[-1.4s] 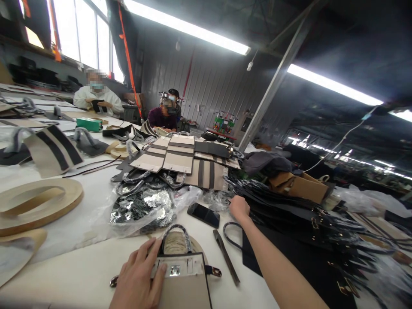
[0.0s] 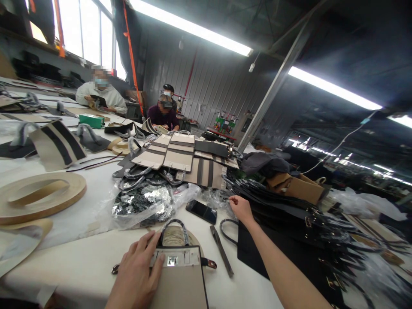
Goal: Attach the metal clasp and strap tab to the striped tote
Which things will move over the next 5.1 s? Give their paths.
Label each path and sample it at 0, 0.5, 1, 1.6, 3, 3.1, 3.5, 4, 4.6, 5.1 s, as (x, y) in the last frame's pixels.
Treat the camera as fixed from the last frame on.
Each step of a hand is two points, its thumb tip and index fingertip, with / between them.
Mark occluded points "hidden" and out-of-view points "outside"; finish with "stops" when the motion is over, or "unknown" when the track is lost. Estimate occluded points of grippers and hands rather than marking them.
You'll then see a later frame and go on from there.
striped tote panel with handle: (180, 278) (180, 278) (180, 278) (180, 278) outside outside outside outside outside outside
small silver backing plate: hidden hidden hidden hidden (191, 265) (190, 266) (187, 263) (179, 265) hidden hidden
left hand: (159, 252)/(161, 232) (159, 252)/(160, 232) (158, 253)/(160, 232) (158, 251)/(160, 231) (158, 248)/(162, 233) (156, 248)/(163, 233) (149, 259)/(161, 238) (148, 261)/(161, 242) (150, 257)/(158, 240) (147, 254)/(155, 243)
right hand: (232, 201)/(229, 200) (235, 200)/(231, 199) (231, 205)/(227, 206) (233, 199)/(231, 202) (192, 268)/(197, 272) (189, 270)/(193, 275) (194, 270)/(194, 281) (181, 274)/(182, 282) (177, 269)/(172, 268) (153, 269)/(150, 263)

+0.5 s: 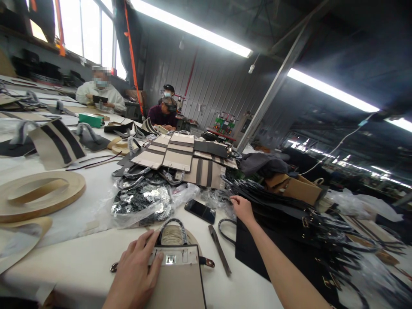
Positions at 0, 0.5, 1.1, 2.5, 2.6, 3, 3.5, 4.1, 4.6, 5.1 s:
striped tote panel with handle: (178, 277) (178, 277) (178, 277) (166, 307) outside outside outside outside outside (150, 282)
small silver backing plate: hidden hidden hidden (189, 263) (189, 264) (186, 261) (177, 264) hidden hidden hidden
left hand: (157, 250)/(159, 231) (156, 251)/(158, 231) (157, 249)/(159, 230) (157, 247)/(161, 232) (155, 246)/(161, 232) (148, 257)/(160, 236) (147, 259)/(160, 240) (149, 255)/(156, 239) (146, 252)/(154, 241) (146, 251)/(153, 243)
right hand: (233, 199)/(230, 199) (229, 205)/(226, 206) (232, 199)/(229, 202) (190, 266)/(195, 270) (187, 268)/(191, 273) (192, 268)/(191, 279) (180, 272)/(180, 280) (175, 267)/(170, 266) (152, 267)/(149, 261) (154, 261)/(148, 258)

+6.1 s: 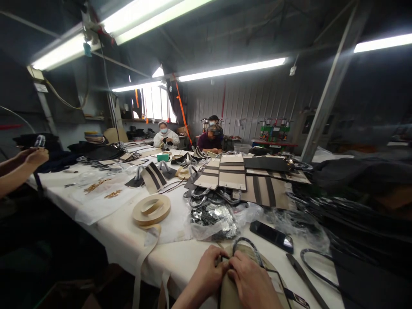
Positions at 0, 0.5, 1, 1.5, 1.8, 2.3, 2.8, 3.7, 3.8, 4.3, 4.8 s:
striped tote panel with handle: (235, 292) (240, 306) outside outside outside outside (239, 297) outside outside outside outside
left hand: (227, 265)/(228, 258) (226, 265)/(227, 258) (226, 266)/(229, 259) (226, 265)/(230, 260) (225, 265)/(230, 259) (224, 265)/(229, 259) (223, 266)/(226, 257) (235, 256)/(238, 247) (248, 266)/(251, 256) (266, 287)/(271, 269) (267, 286)/(272, 273)
right hand: (236, 271)/(229, 272) (235, 269)/(229, 274) (231, 262)/(229, 257) (229, 263)/(226, 263) (232, 262)/(225, 258) (257, 284)/(251, 284) (263, 290)/(249, 284) (275, 290)/(267, 279) (275, 287)/(268, 281) (280, 287)/(272, 283) (279, 287)/(271, 284)

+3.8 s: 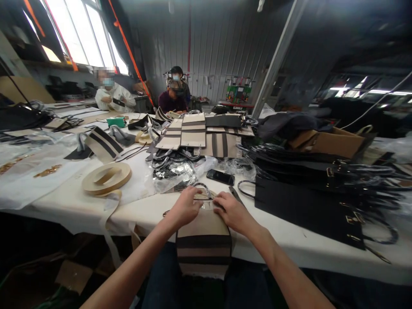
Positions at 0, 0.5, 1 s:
left hand: (198, 201)/(202, 194) (211, 209)/(216, 198) (212, 209)/(217, 201)

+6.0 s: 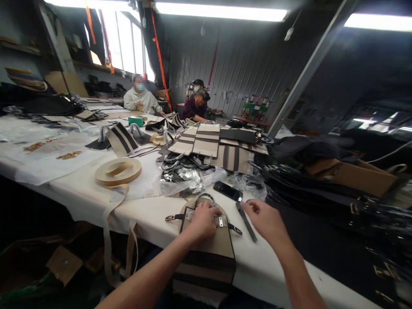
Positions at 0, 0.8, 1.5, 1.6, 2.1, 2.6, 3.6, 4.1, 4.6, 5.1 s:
flat dark metal tool: (246, 221) (243, 226) (218, 215) (218, 215) (221, 216) (220, 220) (221, 218) (218, 219) (222, 211) (219, 218)
right hand: (243, 204)/(249, 207) (251, 196)/(256, 216) (220, 186)/(228, 206) (221, 185)/(229, 205) (227, 190)/(230, 211) (226, 182)/(234, 203) (232, 186)/(236, 208) (220, 185)/(226, 205) (219, 172)/(226, 189) (223, 186)/(228, 206)

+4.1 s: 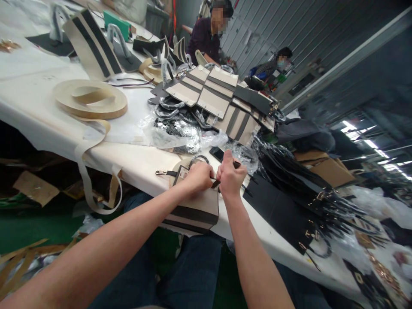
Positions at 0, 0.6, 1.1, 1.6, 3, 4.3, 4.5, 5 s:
striped tote panel with handle: (195, 205) (196, 205) (195, 207) hidden (185, 205) (184, 207) (187, 206) (183, 208)
flat dark metal tool: (217, 183) (219, 176) (220, 183) (217, 184) (186, 172) (188, 176) stops
right hand: (231, 150)/(229, 171) (229, 134)/(230, 155) (237, 152)/(232, 174) (230, 158)/(224, 179) (207, 141)/(201, 165) (214, 136)/(209, 160) (203, 131)/(201, 151) (213, 140)/(207, 166)

